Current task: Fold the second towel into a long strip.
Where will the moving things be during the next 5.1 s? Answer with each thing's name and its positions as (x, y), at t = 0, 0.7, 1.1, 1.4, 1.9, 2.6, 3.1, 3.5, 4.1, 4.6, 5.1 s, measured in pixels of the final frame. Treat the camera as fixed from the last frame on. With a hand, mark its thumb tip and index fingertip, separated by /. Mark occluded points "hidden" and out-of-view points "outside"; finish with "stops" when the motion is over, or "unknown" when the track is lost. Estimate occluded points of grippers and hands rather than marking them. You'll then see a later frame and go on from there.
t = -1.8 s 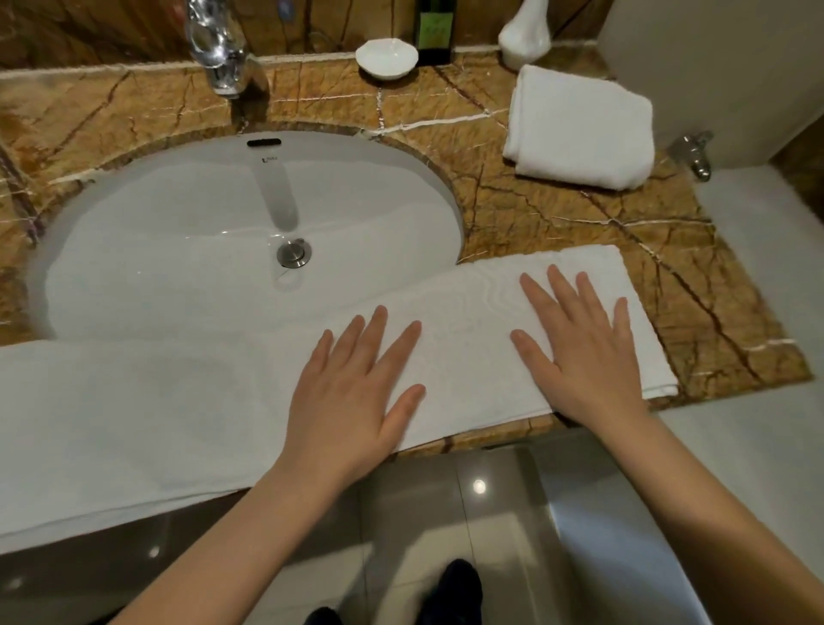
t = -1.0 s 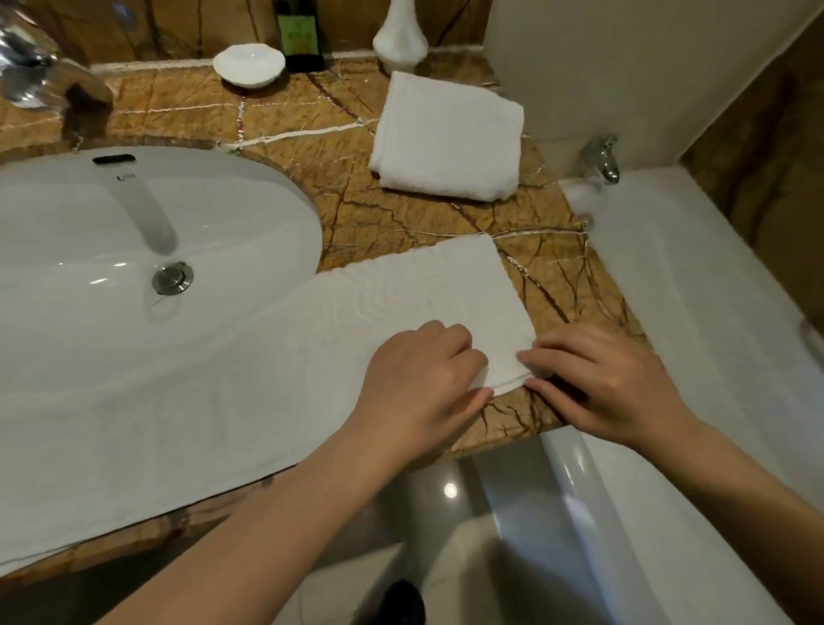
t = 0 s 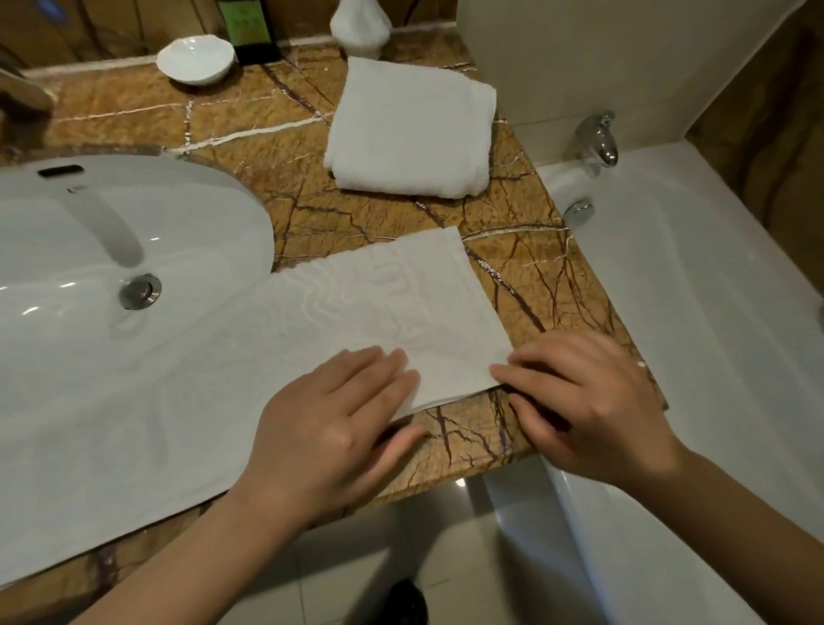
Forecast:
white hand towel folded into a long strip: (135, 432) (172, 435) (174, 447) (153, 461) (22, 501) outside outside outside outside outside outside
left hand: (409, 412)/(403, 373) (236, 409)/(239, 341) (76, 484)/(83, 420) outside outside outside outside outside outside outside outside
right hand: (517, 379)/(500, 358) (424, 344)/(436, 280) (225, 409)/(245, 333) (116, 446)/(148, 365) outside outside outside outside outside outside outside

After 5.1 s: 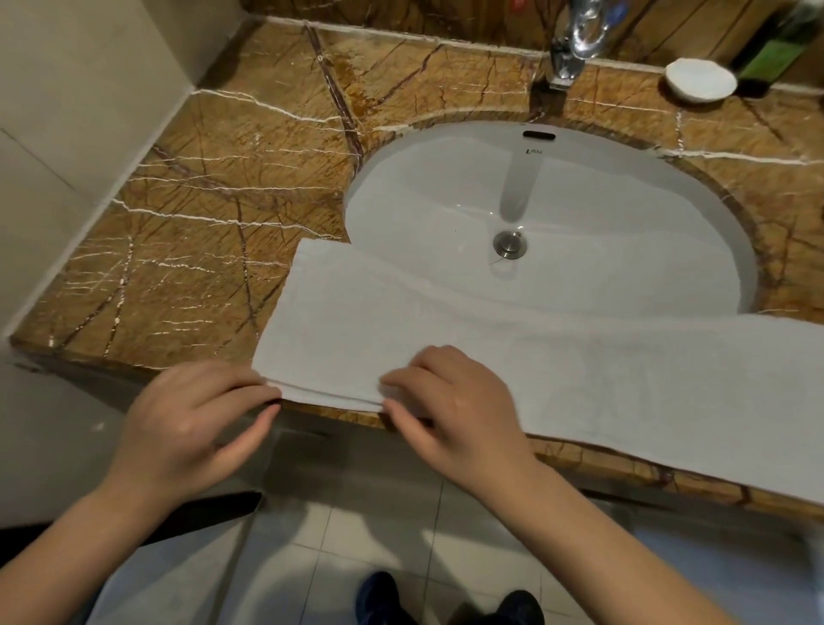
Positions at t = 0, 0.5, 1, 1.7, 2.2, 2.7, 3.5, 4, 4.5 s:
white hand towel folded into a long strip: (586, 384) (550, 385) (528, 382) (573, 387) (550, 385) (556, 388) (563, 392) (529, 386) (549, 377)
left hand: (270, 399)/(270, 388) (248, 372)/(278, 347) (280, 303)/(309, 269) (297, 288)/(311, 275) (410, 329)/(405, 276) (386, 331)/(367, 280) (435, 323)/(411, 288) (574, 311)/(573, 305) (582, 338)/(556, 301)
right hand: (390, 398)/(389, 382) (295, 333)/(300, 329) (304, 372)/(287, 344) (451, 408)/(442, 391) (695, 403)/(722, 351) (746, 402)/(782, 357) (741, 403)/(729, 353) outside (594, 428)/(549, 469)

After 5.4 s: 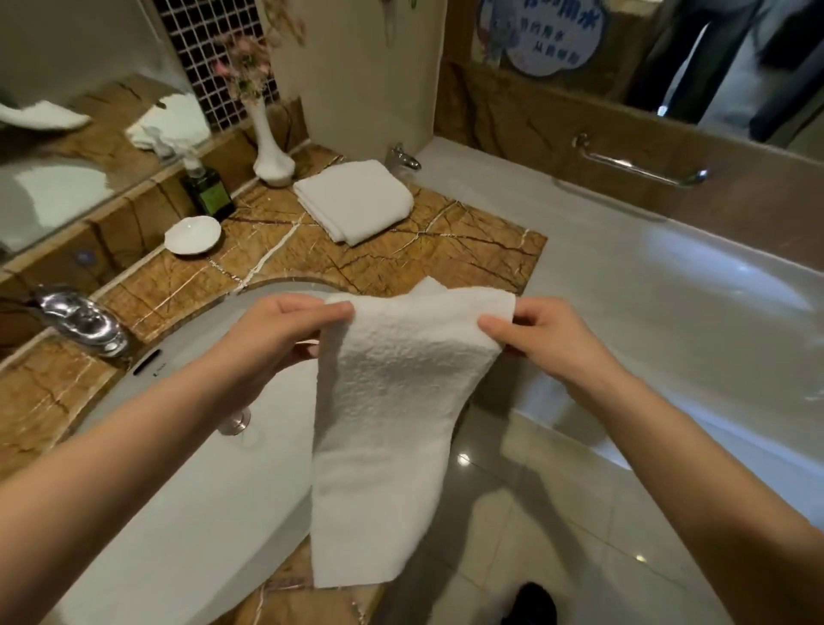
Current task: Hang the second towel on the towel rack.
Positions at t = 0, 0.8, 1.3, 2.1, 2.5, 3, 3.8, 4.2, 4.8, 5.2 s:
white hand towel folded into a long strip: (393, 412) (324, 23) hidden hidden hidden hidden hidden hidden hidden hidden
left hand: (361, 312)/(359, 329) outside unknown
right hand: (476, 318)/(473, 322) outside unknown

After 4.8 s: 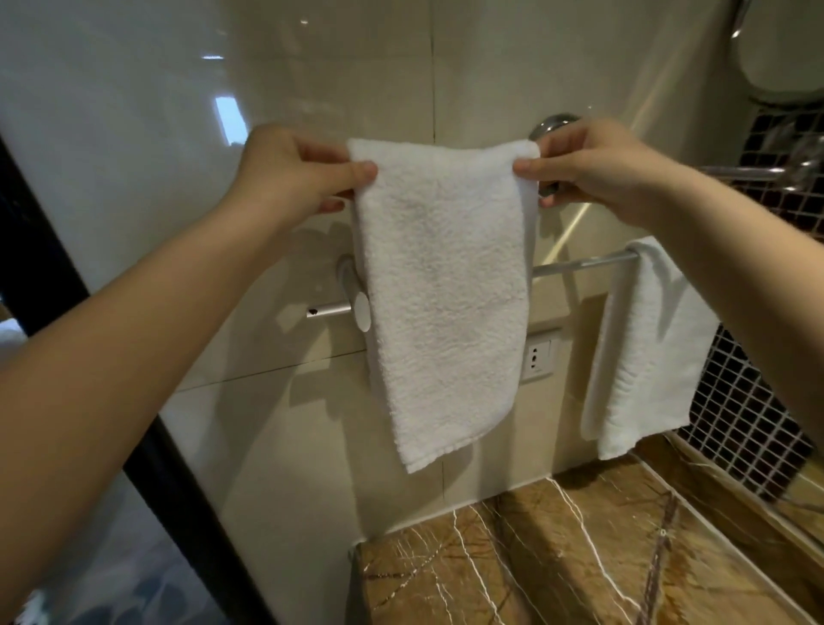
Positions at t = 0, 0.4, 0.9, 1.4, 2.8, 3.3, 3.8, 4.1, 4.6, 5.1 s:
white hand towel folded into a long strip: (444, 296) (445, 318) (444, 361) (454, 380) (451, 383) (451, 383) (451, 388) (448, 377) (447, 376) (446, 369)
left hand: (375, 168)/(363, 163) (372, 206)/(357, 201) (375, 259)/(357, 251) (393, 283)/(373, 280) (400, 364)/(388, 353) (407, 410)/(386, 433) (415, 431)/(409, 414) (414, 443)/(407, 433) (421, 472)/(414, 458) (419, 483)/(408, 488)
right hand: (510, 167)/(514, 176) (501, 196)/(506, 201) (491, 244)/(502, 247) (500, 267)/(519, 262) (504, 339)/(500, 327) (505, 391)/(502, 384) (506, 410)/(505, 399) (504, 426)/(503, 415) (495, 452)/(493, 442) (488, 462)/(489, 459)

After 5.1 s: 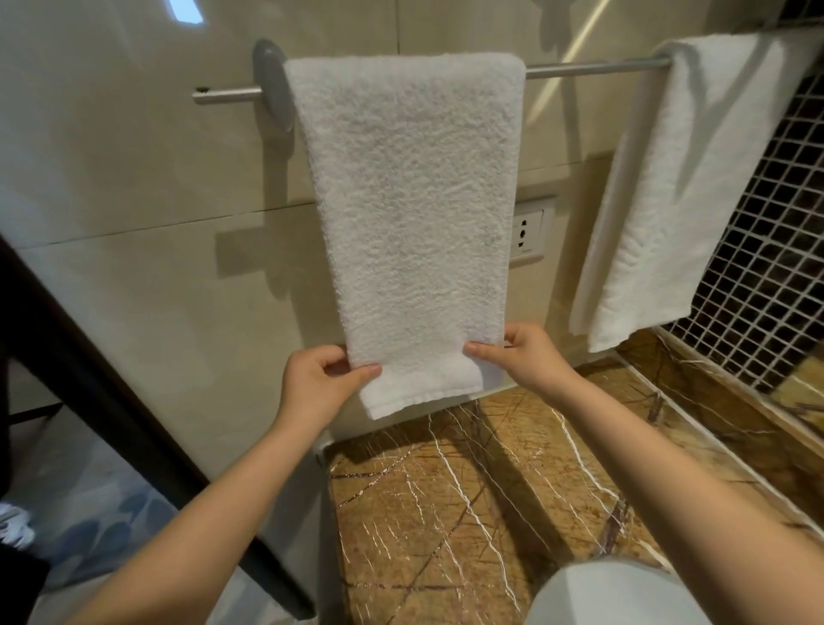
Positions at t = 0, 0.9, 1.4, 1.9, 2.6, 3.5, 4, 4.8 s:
white hand towel folded into a long strip: (415, 235) (420, 230) (420, 229) (419, 225) (424, 248) (420, 228) (431, 226) (484, 211)
left hand: (382, 368)/(368, 371) (393, 391)/(383, 389) (395, 399)/(388, 384) (387, 403)/(366, 371) (281, 15)/outside (326, 104)/(331, 64) unknown
right hand: (463, 345)/(464, 342) (466, 354)/(487, 375) (472, 355)/(473, 362) (382, 398)/(383, 405) (369, 395)/(368, 397) (382, 390)/(383, 390) (395, 389)/(398, 392) (436, 375)/(440, 379)

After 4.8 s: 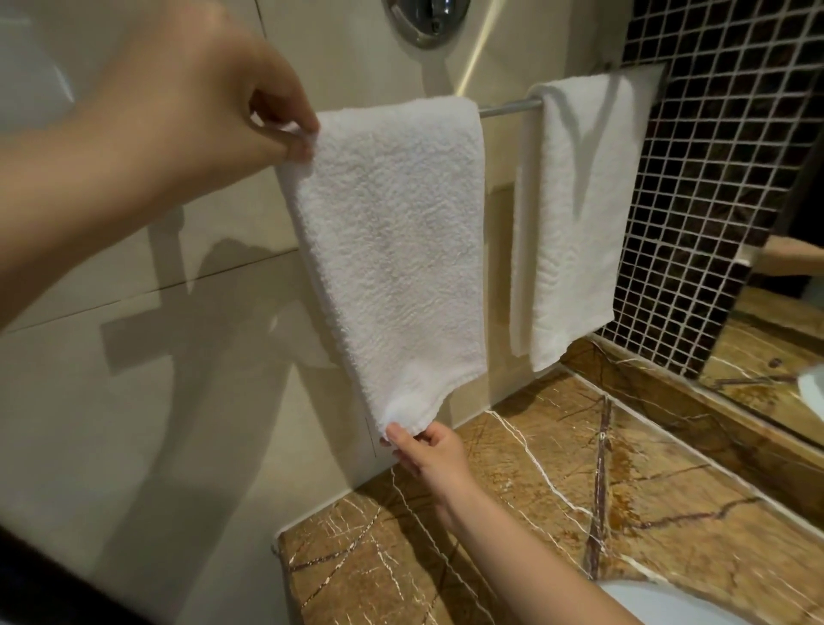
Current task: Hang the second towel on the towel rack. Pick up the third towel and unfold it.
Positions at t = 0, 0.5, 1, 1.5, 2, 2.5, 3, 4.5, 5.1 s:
white hand towel folded into a long strip: (399, 258) (426, 256) (448, 248) (458, 248) (472, 246) (479, 247) (482, 188) hidden hidden
left hand: (312, 144)/(315, 119) (350, 133)/(356, 111) (371, 123)/(381, 104) (390, 123)/(402, 105) (406, 116)/(417, 98) (398, 128)/(412, 114) outside unknown
right hand: (386, 429)/(391, 432) (411, 423)/(414, 424) (424, 415)/(425, 415) (434, 408)/(436, 413) (442, 404)/(441, 411) (445, 414)/(442, 430) outside unknown

